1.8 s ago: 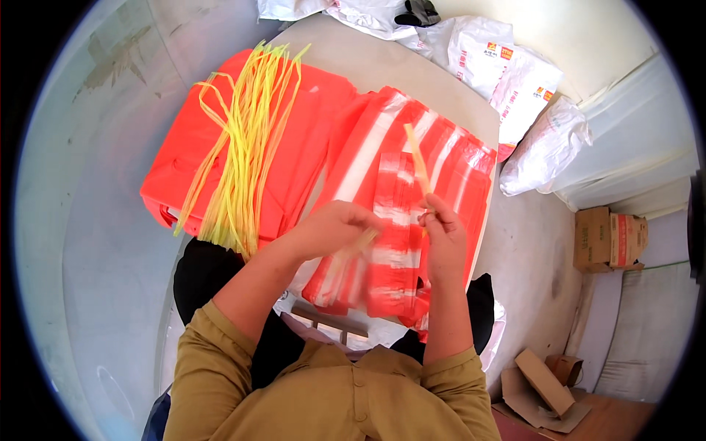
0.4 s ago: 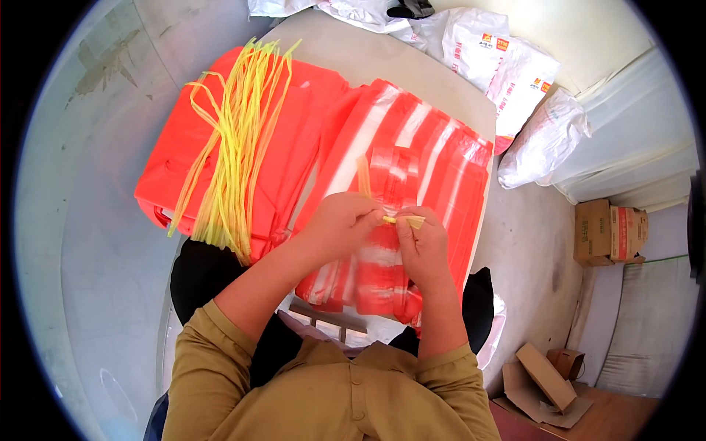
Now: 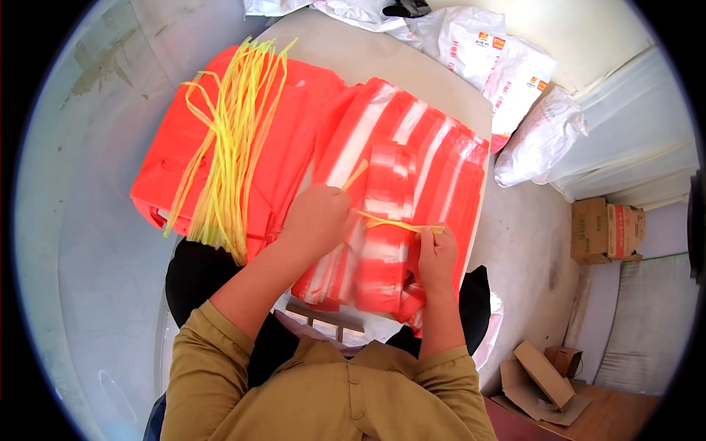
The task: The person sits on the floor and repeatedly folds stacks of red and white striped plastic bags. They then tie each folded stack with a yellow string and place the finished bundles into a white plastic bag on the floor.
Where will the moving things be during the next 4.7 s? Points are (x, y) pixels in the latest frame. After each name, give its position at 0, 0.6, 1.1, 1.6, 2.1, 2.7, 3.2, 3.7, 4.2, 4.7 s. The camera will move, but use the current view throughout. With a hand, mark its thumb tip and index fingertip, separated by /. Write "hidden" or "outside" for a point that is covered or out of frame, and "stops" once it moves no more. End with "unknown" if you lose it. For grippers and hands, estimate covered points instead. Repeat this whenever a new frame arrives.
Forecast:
folded bundle of red and white striped bags: (386, 227) (375, 231) (375, 233) (374, 230) (374, 230) (375, 230) (377, 232) (366, 232) (443, 247) (508, 328)
yellow string: (388, 222) (383, 216) (395, 221) (387, 222) (387, 222) (382, 228) (382, 233) (368, 239) (444, 240) (513, 321)
left hand: (351, 211)/(338, 214) (380, 236)/(386, 224) (376, 231)/(382, 216) (379, 228)/(371, 224) (376, 232)/(370, 229) (364, 219)/(361, 216) (371, 227)/(361, 220) (355, 204)/(365, 201) (362, 249)/(372, 202) (347, 238)/(364, 197)
right hand: (426, 228)/(419, 232) (381, 231)/(381, 223) (389, 227)/(390, 222) (383, 232)/(381, 214) (387, 232)/(386, 216) (387, 236)/(395, 219) (396, 240)/(403, 215) (370, 269)/(385, 235) (442, 269)/(457, 246) (509, 338)/(512, 324)

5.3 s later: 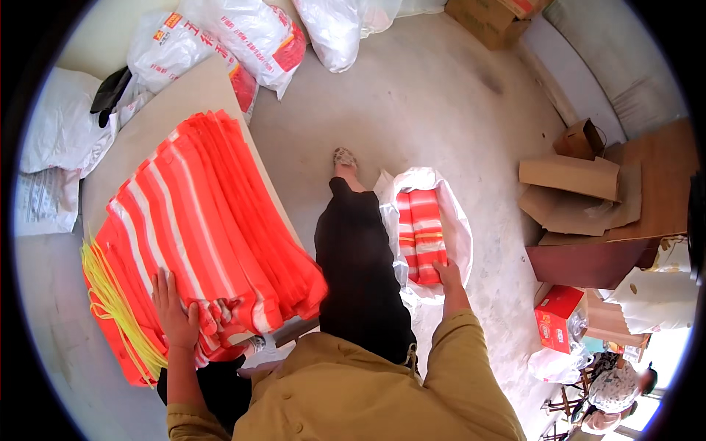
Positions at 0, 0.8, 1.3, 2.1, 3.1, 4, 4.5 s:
folded bundle of red and white striped bags: (428, 236) (432, 233) (429, 233) (428, 234) (323, 300) stops
flat red and white striped plastic bags: (190, 237) (190, 237) (190, 237) (190, 237) (190, 237) (182, 248) (176, 251)
left hand: (191, 299)/(170, 273) (191, 298)/(167, 273) (191, 299)/(168, 274) (192, 301)/(169, 274) (188, 304)/(174, 277) (200, 306)/(192, 297) (154, 307)/(152, 292)
right hand: (434, 262)/(438, 256) (428, 272)/(429, 247) (430, 267)/(431, 255) (431, 266)/(433, 260) (223, 260)/(202, 238) (209, 295)/(206, 291) (194, 287)/(192, 280)

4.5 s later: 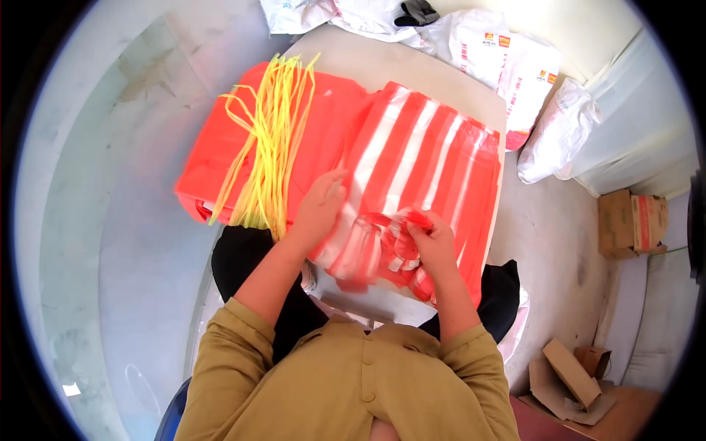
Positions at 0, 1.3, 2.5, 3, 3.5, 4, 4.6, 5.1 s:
left hand: (345, 189)/(350, 177) (334, 227)/(321, 185) (373, 218)/(393, 211) (380, 230)/(391, 222) (379, 219)/(390, 214) (386, 209)/(389, 209) (398, 214)/(396, 218) (392, 209)/(391, 215)
right hand: (407, 223)/(406, 215) (407, 231)/(407, 221) (393, 254)/(392, 245) (417, 229)/(415, 216) outside outside (479, 285)/(477, 266) (479, 245)/(480, 230)

